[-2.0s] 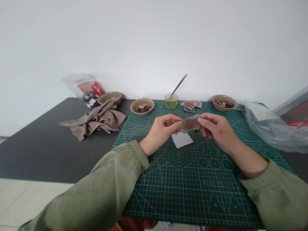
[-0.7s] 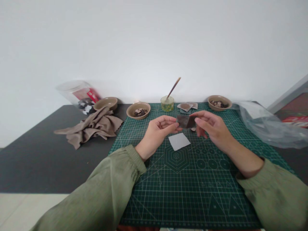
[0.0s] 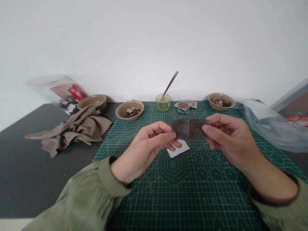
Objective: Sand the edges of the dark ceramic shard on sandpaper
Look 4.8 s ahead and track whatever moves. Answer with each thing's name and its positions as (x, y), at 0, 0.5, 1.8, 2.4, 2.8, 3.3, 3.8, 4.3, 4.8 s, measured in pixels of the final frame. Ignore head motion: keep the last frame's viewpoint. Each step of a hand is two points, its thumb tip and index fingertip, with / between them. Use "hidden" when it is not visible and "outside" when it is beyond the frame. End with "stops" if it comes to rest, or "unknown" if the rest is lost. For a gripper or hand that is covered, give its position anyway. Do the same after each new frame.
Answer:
dark gray-brown sandpaper piece: (190, 129) (188, 120) (186, 128) (185, 138) (184, 141) (185, 139) stops
left hand: (178, 135)/(173, 136) (169, 123)/(181, 129) (181, 133)/(182, 130) (188, 142)/(181, 139) (185, 142)/(182, 142) (182, 136)/(180, 139) (181, 137)/(178, 141) (184, 139)/(180, 139) (185, 140)/(180, 140)
right hand: (201, 128)/(203, 128) (204, 129)/(201, 126) (192, 133)/(190, 136) (188, 136)/(188, 135) (185, 136)/(185, 137) (187, 135)/(188, 138) (185, 139)/(186, 139) (186, 136)/(189, 137) (187, 137)/(190, 139)

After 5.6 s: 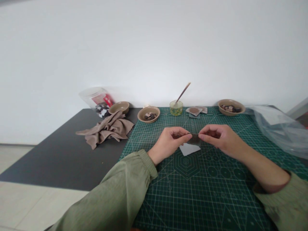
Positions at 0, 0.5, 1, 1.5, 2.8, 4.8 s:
dark gray-brown sandpaper piece: (195, 139) (174, 109) (130, 107) (129, 100) (188, 128) hidden
left hand: (195, 137)/(191, 139) (186, 135)/(185, 140) unknown
right hand: (197, 138)/(199, 139) (181, 110)/(184, 112) (137, 104)/(142, 104) (140, 99)/(143, 100) (192, 129)/(195, 133) unknown

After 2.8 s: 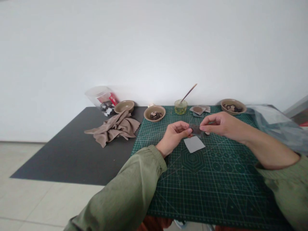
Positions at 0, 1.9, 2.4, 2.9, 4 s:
dark gray-brown sandpaper piece: (195, 128) hidden (126, 109) (117, 108) hidden

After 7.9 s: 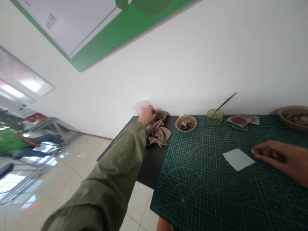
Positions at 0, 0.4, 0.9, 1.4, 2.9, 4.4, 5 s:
sandpaper square, pale gray with blue back: (239, 159) (239, 159) (239, 159) (239, 159) (245, 155) (250, 159) (254, 160)
left hand: (158, 111)/(157, 108) (160, 107)/(159, 105) (228, 171)/(238, 163) (163, 107)/(162, 105) (253, 169)/(244, 146) (251, 159)/(248, 161) (253, 159)/(250, 162)

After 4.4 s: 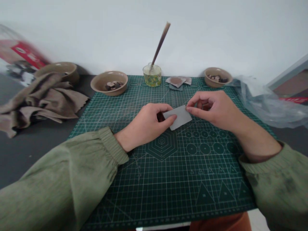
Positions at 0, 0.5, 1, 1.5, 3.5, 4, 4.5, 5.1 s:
sandpaper square, pale gray with blue back: (178, 117) (180, 116) (181, 119) (178, 127) hidden (177, 125) (181, 123) (181, 102)
left hand: (178, 117)/(176, 120) (179, 115)/(177, 120) (180, 119)/(179, 121) (182, 146)/(186, 119) unknown
right hand: (186, 110)/(188, 111) (186, 105)/(190, 108) (198, 89)/(199, 95) (199, 99)/(199, 98) unknown

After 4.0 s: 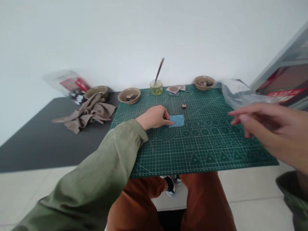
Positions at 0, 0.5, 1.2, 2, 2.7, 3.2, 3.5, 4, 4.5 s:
sandpaper square, pale gray with blue back: (177, 121) (178, 118) (176, 103) (174, 104) (175, 105) (175, 104) (175, 107) (174, 111) (176, 110)
left hand: (174, 125)/(167, 119) (177, 122)/(173, 114) (178, 108)/(176, 107) (177, 107)/(171, 102) (176, 103)/(173, 104) (176, 103)/(175, 103) (176, 103)/(173, 107) stops

